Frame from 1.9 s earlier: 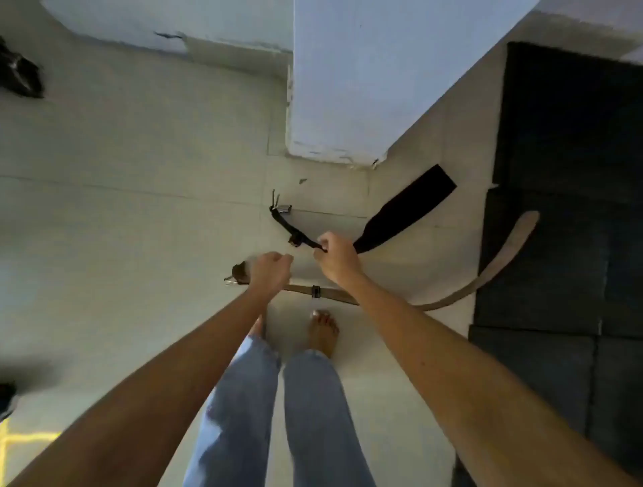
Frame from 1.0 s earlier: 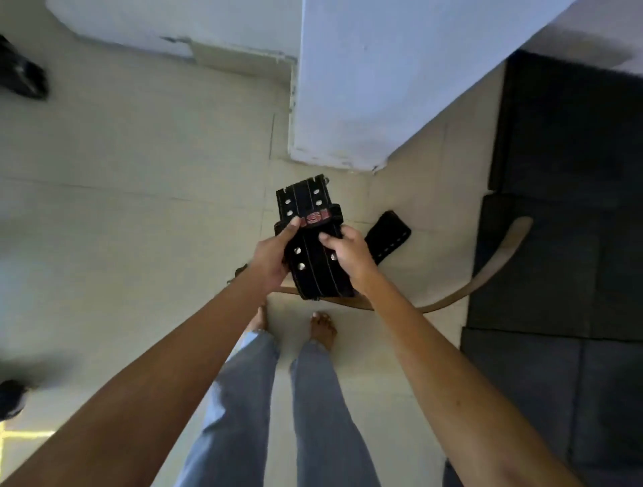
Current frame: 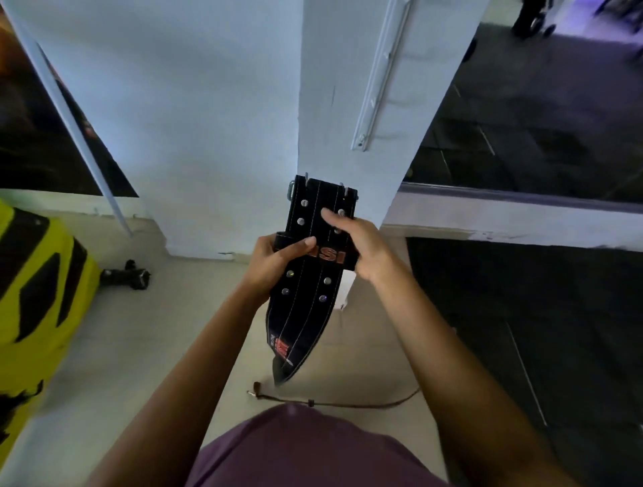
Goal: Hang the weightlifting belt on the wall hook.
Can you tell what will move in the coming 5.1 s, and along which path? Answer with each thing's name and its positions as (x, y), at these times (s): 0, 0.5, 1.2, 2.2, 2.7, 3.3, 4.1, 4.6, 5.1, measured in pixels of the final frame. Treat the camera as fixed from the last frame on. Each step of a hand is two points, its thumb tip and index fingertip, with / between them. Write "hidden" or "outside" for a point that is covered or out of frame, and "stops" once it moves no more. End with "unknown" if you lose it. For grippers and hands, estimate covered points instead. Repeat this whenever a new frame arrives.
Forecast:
wide black USI weightlifting belt: (299, 316) (287, 316) (276, 328) (302, 338) (316, 344) (321, 335) (324, 295) (371, 89) outside
left hand: (311, 242)/(311, 246) (295, 243)/(298, 248) (281, 239)/(282, 246) (302, 264)/(303, 253) (309, 223)/(311, 220) (326, 270)/(327, 262) (344, 102)/(351, 116) outside unknown
right hand: (320, 217)/(318, 221) (303, 244)/(302, 240) (280, 295)/(281, 281) (311, 263)/(315, 247) (319, 276)/(321, 255) (335, 266)/(338, 248) (389, 108)/(377, 122) outside unknown

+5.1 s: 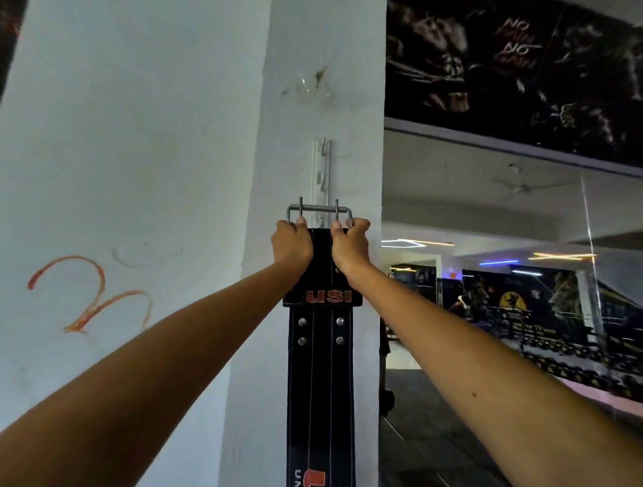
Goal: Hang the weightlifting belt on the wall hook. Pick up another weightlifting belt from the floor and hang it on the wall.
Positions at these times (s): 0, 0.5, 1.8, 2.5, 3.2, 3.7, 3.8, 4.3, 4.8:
wide black USI weightlifting belt: (321, 412) (311, 460) outside stops
left hand: (298, 218)/(296, 229) (303, 235)/(295, 248) unknown
right hand: (337, 222)/(346, 224) (339, 240)/(349, 225) outside unknown

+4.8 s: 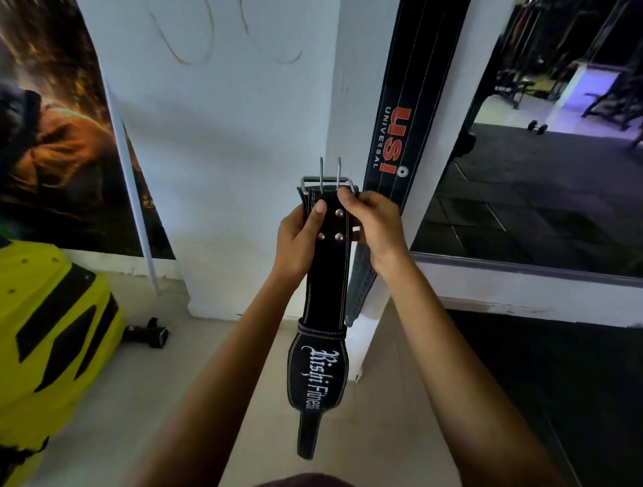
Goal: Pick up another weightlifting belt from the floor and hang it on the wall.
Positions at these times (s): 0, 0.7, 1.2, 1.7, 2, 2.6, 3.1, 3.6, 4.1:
black and tan Rishi Fitness belt: (320, 346) (323, 342) (333, 342) (341, 360) (335, 359) (356, 328) (399, 194) outside outside
left hand: (322, 203)/(334, 208) (336, 219)/(343, 215) (338, 287)/(336, 277) (346, 295)/(339, 289) (345, 313)/(340, 305) (356, 212)/(345, 191) (424, 20)/outside outside outside
right hand: (339, 193)/(341, 205) (347, 224)/(347, 222) (344, 222)/(352, 227) (360, 235)/(366, 240) (362, 239)/(368, 248) (371, 215)/(378, 195) (435, 35)/outside outside outside

